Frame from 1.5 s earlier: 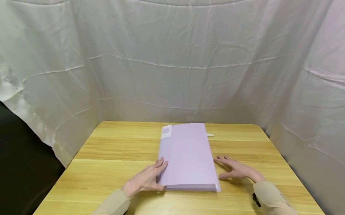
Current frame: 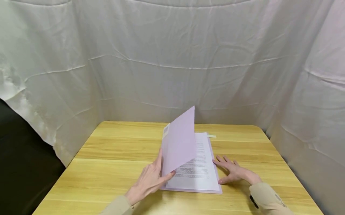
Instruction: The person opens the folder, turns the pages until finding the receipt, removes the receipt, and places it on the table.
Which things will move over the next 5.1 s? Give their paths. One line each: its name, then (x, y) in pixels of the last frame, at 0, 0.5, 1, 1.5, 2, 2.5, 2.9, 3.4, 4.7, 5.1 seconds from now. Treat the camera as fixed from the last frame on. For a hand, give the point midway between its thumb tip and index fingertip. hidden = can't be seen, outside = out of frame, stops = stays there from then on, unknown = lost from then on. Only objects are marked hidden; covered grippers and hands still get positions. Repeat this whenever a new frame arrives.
lilac plastic folder: (182, 152) (175, 153) (169, 155) (165, 155) (164, 156) (163, 156) stops
left hand: (168, 158) (167, 152) (162, 145) (152, 139) (147, 140) (140, 141) (134, 140) (128, 140) (131, 146) (137, 148)

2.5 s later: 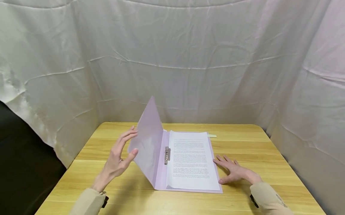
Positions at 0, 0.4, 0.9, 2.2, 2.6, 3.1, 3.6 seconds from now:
left hand: (139, 142) (134, 141) (127, 141) (131, 147) (137, 149) (148, 149) (156, 154)

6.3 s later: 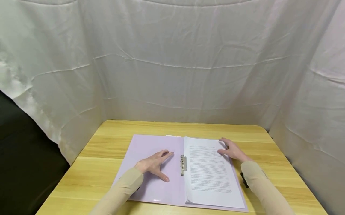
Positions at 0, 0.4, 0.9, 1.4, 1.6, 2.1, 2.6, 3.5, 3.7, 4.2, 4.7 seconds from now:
printed page full of text: (210, 171) (210, 170) (210, 170) (209, 170) (209, 170) (209, 169) (211, 168) (211, 166) (210, 166) (207, 166) (199, 167)
left hand: (172, 166) (172, 166) (172, 164) (171, 162) (170, 160) (167, 154) (165, 152) (165, 146) (167, 145) (170, 142) (173, 139)
right hand: (219, 145) (220, 140) (223, 140) (224, 141) (223, 140) (221, 138) (224, 137) (218, 134) (216, 134) (210, 133) (205, 134)

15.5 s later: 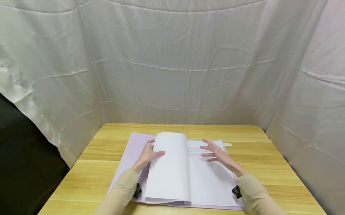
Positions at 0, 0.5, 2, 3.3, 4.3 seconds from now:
right hand: (206, 142) (211, 146) (218, 142) (221, 144) (218, 144)

